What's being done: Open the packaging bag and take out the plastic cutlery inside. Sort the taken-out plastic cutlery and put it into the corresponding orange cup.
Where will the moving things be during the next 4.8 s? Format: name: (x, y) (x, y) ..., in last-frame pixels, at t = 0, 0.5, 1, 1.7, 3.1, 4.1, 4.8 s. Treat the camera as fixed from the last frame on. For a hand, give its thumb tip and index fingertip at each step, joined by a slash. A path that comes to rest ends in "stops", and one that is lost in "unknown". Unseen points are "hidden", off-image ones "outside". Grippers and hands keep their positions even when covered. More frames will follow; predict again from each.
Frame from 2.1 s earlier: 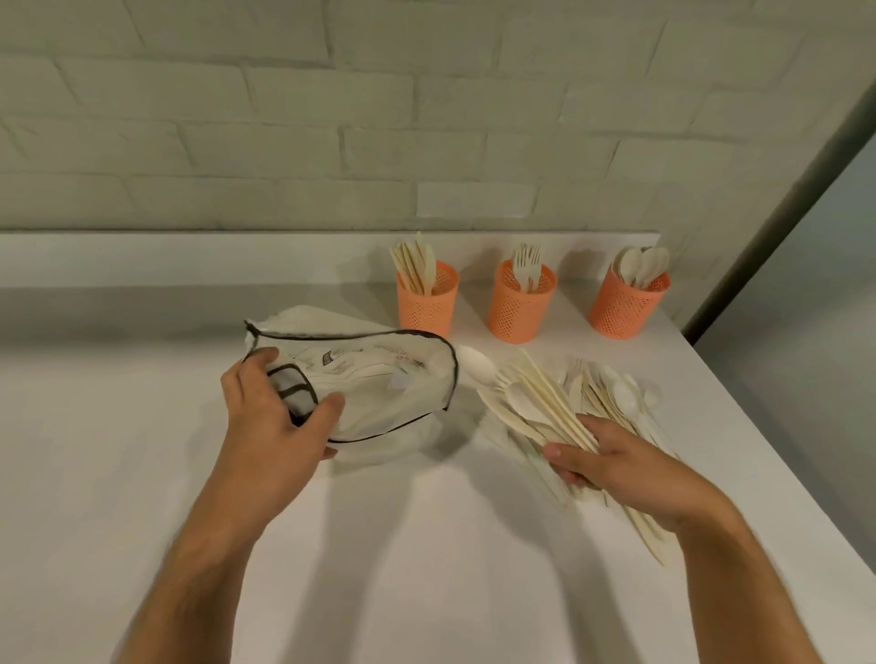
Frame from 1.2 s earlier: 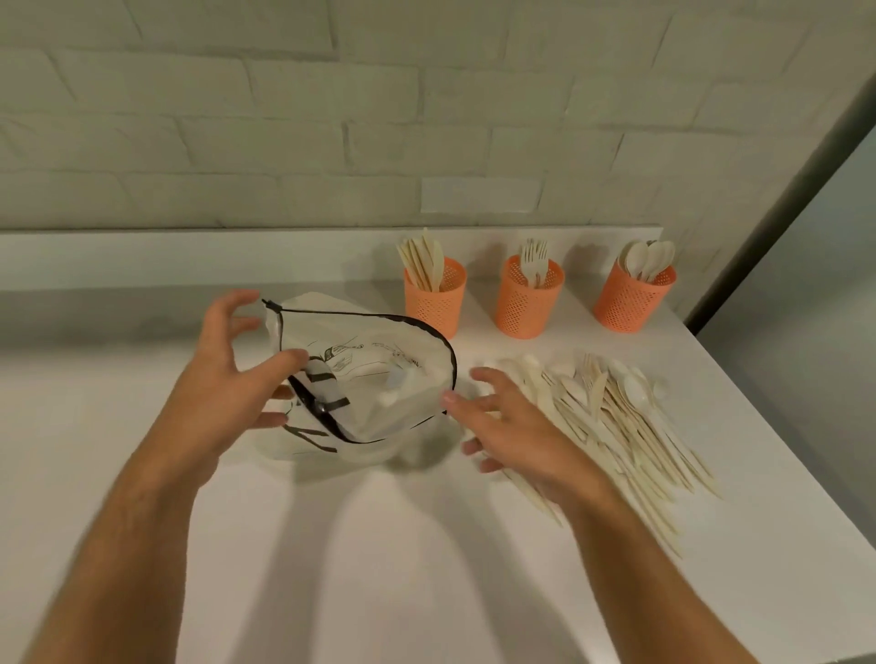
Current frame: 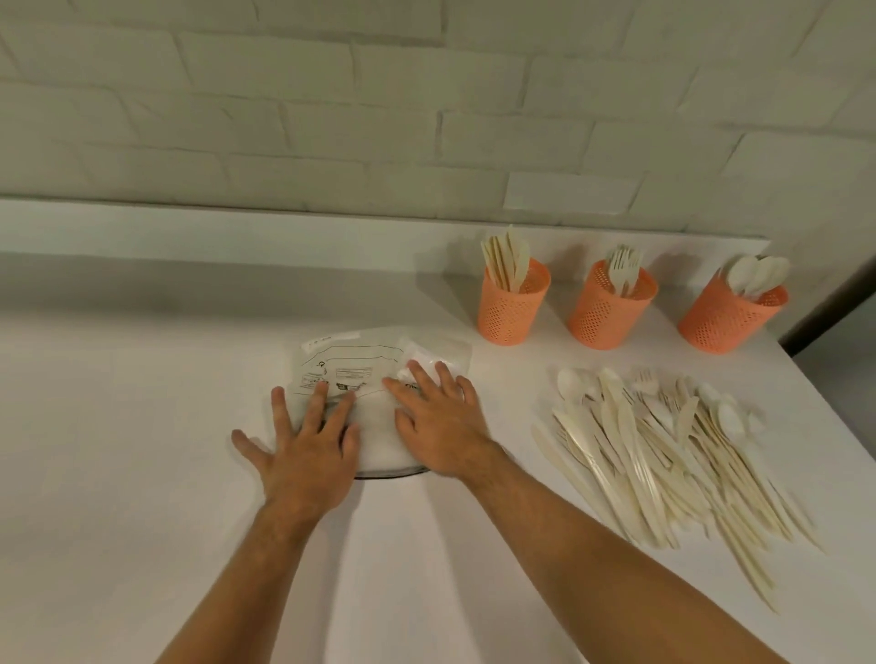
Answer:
translucent zip packaging bag: (376, 397) (357, 405) stops
large bunch of plastic cutlery: (637, 459) (637, 459) (684, 445) (698, 451) (720, 451) stops
handful of mixed plastic cutlery: hidden hidden (601, 442) (601, 442) (556, 364) (509, 401) (503, 402)
small bunch of plastic knives and forks: hidden hidden hidden (684, 445) (728, 380) (584, 395) (556, 400)
left hand: (353, 419)/(347, 388) (516, 452)/(484, 483) (654, 458)/(581, 448) (630, 462)/(596, 444) (585, 390)/(580, 409) (548, 414)/(548, 415) (548, 405)/(550, 397)
right hand: (400, 409)/(389, 376) (630, 426)/(634, 409) (652, 473)/(669, 445) (665, 469)/(676, 439) (681, 398)/(709, 424) (565, 392)/(552, 410) (543, 425)/(531, 403)

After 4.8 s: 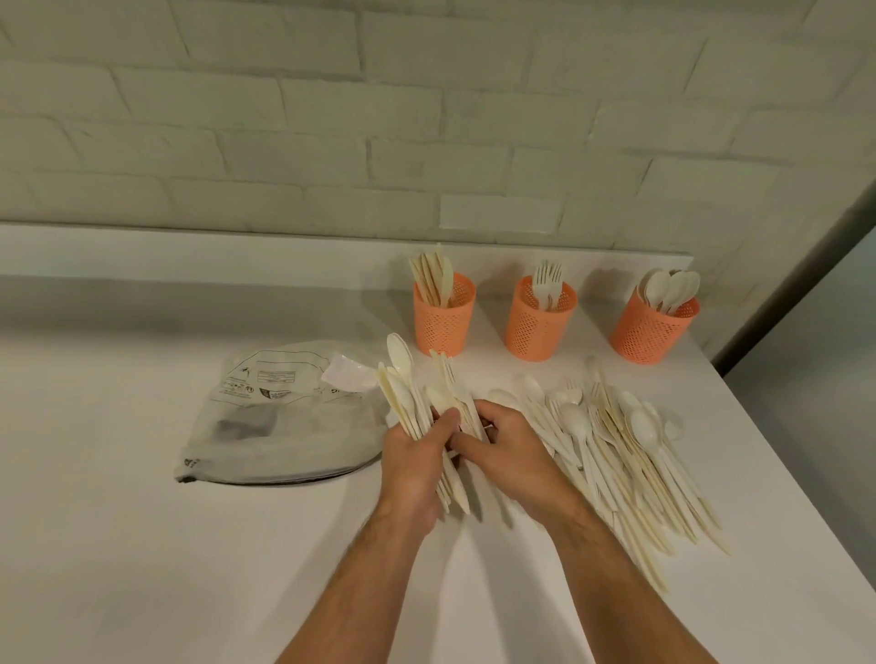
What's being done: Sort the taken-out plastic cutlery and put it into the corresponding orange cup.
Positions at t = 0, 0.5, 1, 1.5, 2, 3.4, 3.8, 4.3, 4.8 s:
handful of mixed plastic cutlery: (413, 411) (386, 412) (392, 409) (382, 387) (390, 413) (404, 406) (407, 409) (410, 405) (411, 398)
small bunch of plastic knives and forks: (461, 408) (430, 404) (443, 401) (449, 384) (470, 372) hidden hidden hidden hidden
few plastic knives: hidden hidden hidden hidden hidden hidden hidden (411, 384) (434, 383)
left hand: (455, 413)/(459, 405) (428, 411)/(439, 402) (434, 408)/(449, 408) (413, 388)/(425, 399) (421, 410)/(408, 407) (419, 435)/(410, 401) (432, 427)/(418, 413) stops
right hand: (448, 432)/(438, 411) (427, 427)/(417, 405) (434, 417)/(422, 422) (439, 406)/(436, 415) (429, 372)/(445, 400) (380, 399)/(383, 356) (405, 404)/(403, 375) (416, 368)/(418, 348) (440, 366)/(453, 344)

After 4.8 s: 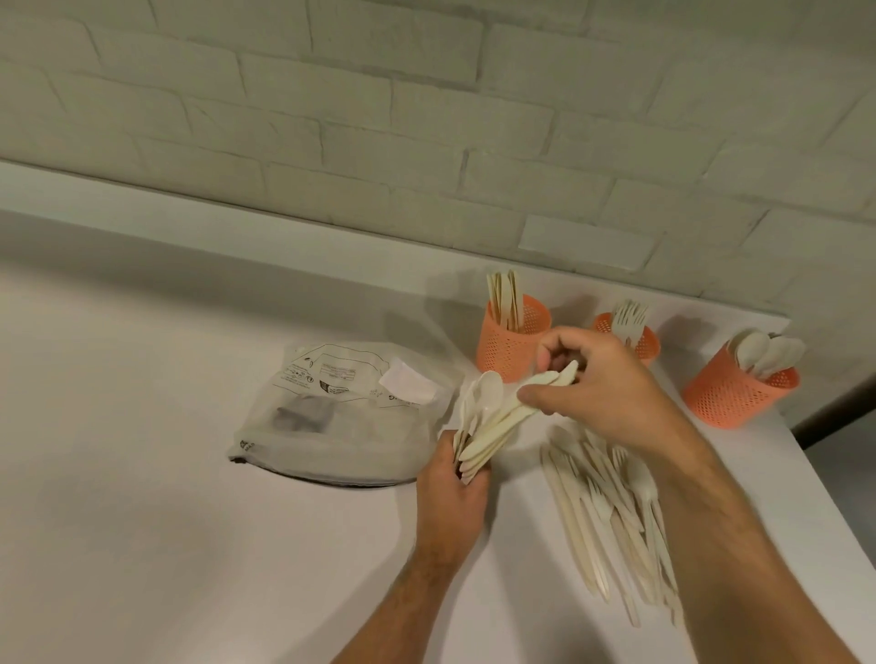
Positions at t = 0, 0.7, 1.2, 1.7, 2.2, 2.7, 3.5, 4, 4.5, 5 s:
handful of mixed plastic cutlery: (472, 422) (467, 424) (455, 414) (453, 416) (448, 412) (455, 414) (477, 421) (475, 424) (463, 412) (473, 408)
few plastic knives: (515, 418) (589, 305) (540, 284) (544, 302) hidden hidden hidden hidden hidden hidden
plastic knife: hidden hidden hidden (480, 401) (570, 275) (556, 286) (538, 300) stops
few plastic forks: hidden hidden hidden hidden hidden hidden hidden hidden (463, 383) (642, 269)
left hand: (482, 454)/(483, 441) (483, 441)/(478, 436) (472, 430)/(470, 431) (476, 431)/(479, 416) (460, 429)/(473, 443) (465, 429)/(481, 447) (484, 441)/(487, 432) (490, 447)/(489, 455) (478, 438)/(481, 432) (481, 434)/(490, 430)
right hand: (519, 399)/(539, 379) (595, 283)/(595, 276) (530, 284)/(538, 245) (455, 417)/(466, 396) (594, 251)/(607, 209) (480, 319)/(468, 297) (461, 382)/(469, 387) (475, 405)/(460, 386) (455, 387)/(447, 373) (669, 241)/(672, 209)

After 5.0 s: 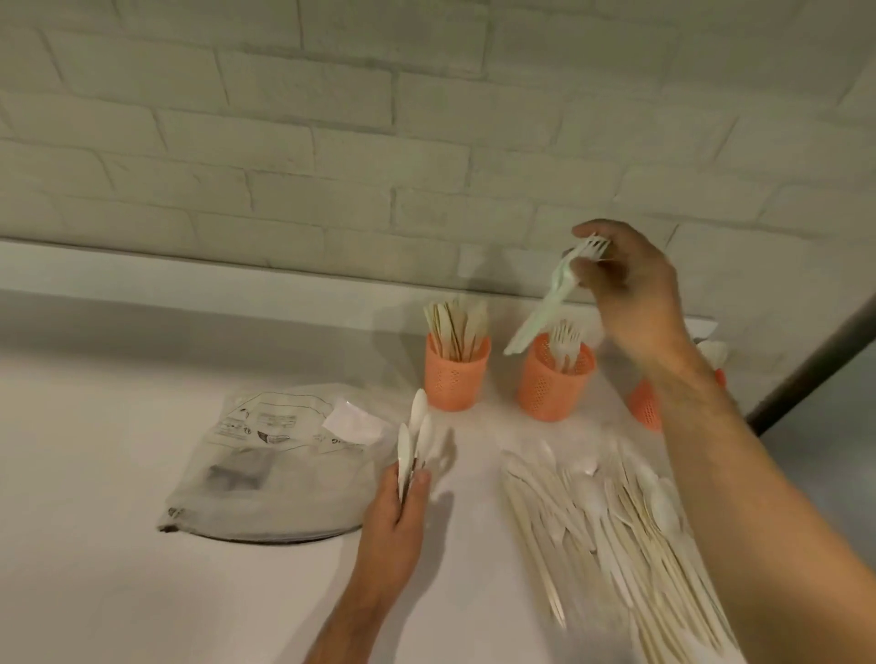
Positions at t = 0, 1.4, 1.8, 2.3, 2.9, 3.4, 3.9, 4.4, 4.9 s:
handful of mixed plastic cutlery: (412, 445) (558, 502) (577, 450) (749, 325) (712, 362) (714, 370) stops
few plastic forks: (558, 293) (568, 345) stops
handful of plastic spoons, forks and knives: hidden hidden hidden hidden hidden (550, 542) (551, 546) (541, 539) (511, 451)
bunch of plastic spoons and knives: hidden hidden hidden hidden hidden (686, 546) (699, 555) (732, 555) (735, 492)
left hand: (422, 470)/(433, 465) (571, 486)/(573, 508) (572, 474)/(575, 477) (468, 480)/(467, 470) (507, 484)/(475, 508) (573, 510)/(533, 520) (554, 532)/(547, 518) (544, 527)/(539, 511) (532, 469)/(531, 448)
right hand: (577, 265)/(575, 235) (529, 393)/(506, 400) (538, 453)/(550, 401) (740, 296)/(765, 285) (710, 386)/(712, 379) (654, 552)/(690, 553) (681, 564)/(682, 559) (694, 551)/(688, 538) (676, 473)/(689, 493)

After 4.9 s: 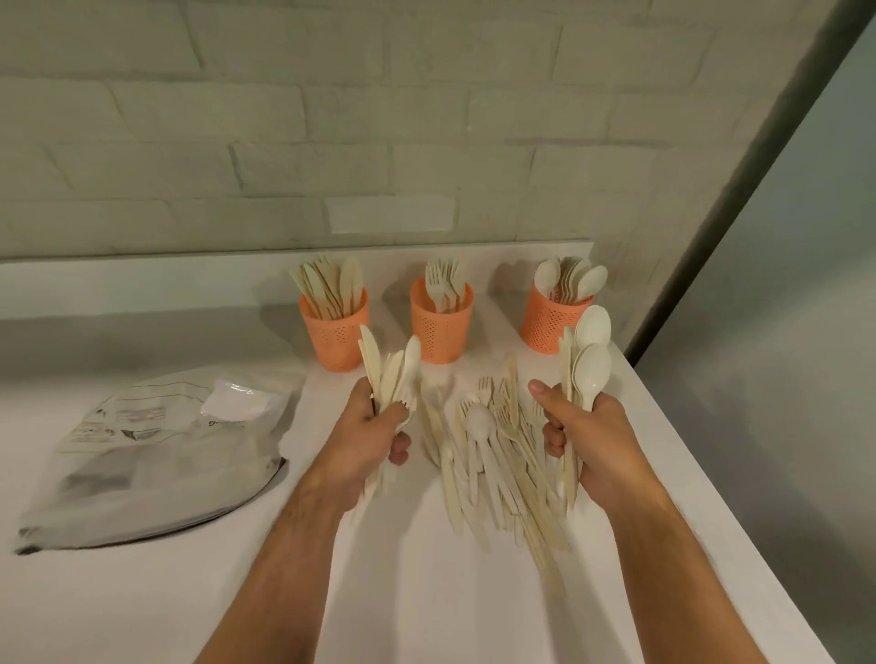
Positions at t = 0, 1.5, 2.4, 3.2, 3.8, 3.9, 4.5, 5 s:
handful of plastic spoons, forks and knives: (385, 397) (269, 447) (329, 440) (332, 440) (326, 442) (324, 442) (321, 436) (315, 435)
bunch of plastic spoons and knives: (580, 390) (362, 388) (349, 394) (355, 409) (356, 409) (357, 408) (352, 403) (359, 390)
left hand: (405, 409)/(405, 390) (313, 419)/(320, 434) (348, 410)/(370, 400) (353, 418)/(370, 398) (352, 424)/(354, 403) (350, 426)/(355, 403) (350, 419)/(358, 400) (343, 409)/(355, 413)
right hand: (531, 385)/(545, 400) (320, 415)/(345, 414) (341, 392)/(333, 413) (365, 425)/(360, 404) (366, 423)/(352, 422) (365, 429)/(355, 422) (351, 415)/(335, 410) (373, 405)/(351, 389)

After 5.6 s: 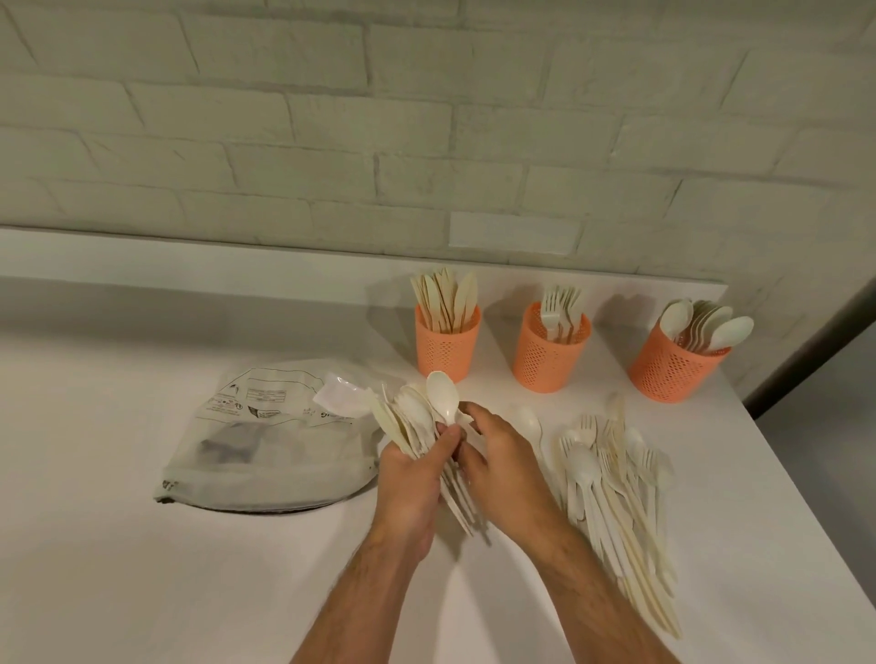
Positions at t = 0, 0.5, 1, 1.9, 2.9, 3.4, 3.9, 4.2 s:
handful of plastic spoons, forks and knives: (422, 435) (424, 418) (428, 447) (433, 436) (422, 432) (417, 427) (401, 423) (404, 421)
bunch of plastic spoons and knives: (463, 431) (527, 283) (455, 289) (454, 305) (454, 305) (454, 305) hidden hidden
several plastic knives: hidden hidden hidden (447, 446) (428, 446) (448, 400) (470, 258) (462, 297)
left hand: (455, 430)/(455, 417) (450, 420)/(444, 419) (449, 449)/(444, 448) (451, 457)/(450, 436) (449, 461)/(440, 433) (438, 451)/(431, 432) (429, 440)/(429, 452) (430, 439)/(429, 446)
right hand: (455, 438)/(448, 408) (501, 260)/(498, 302) (455, 245)/(470, 239) (451, 435)/(417, 388) (417, 458)/(417, 437) (456, 385)/(451, 372) (478, 238)/(473, 200) (458, 281)/(454, 269)

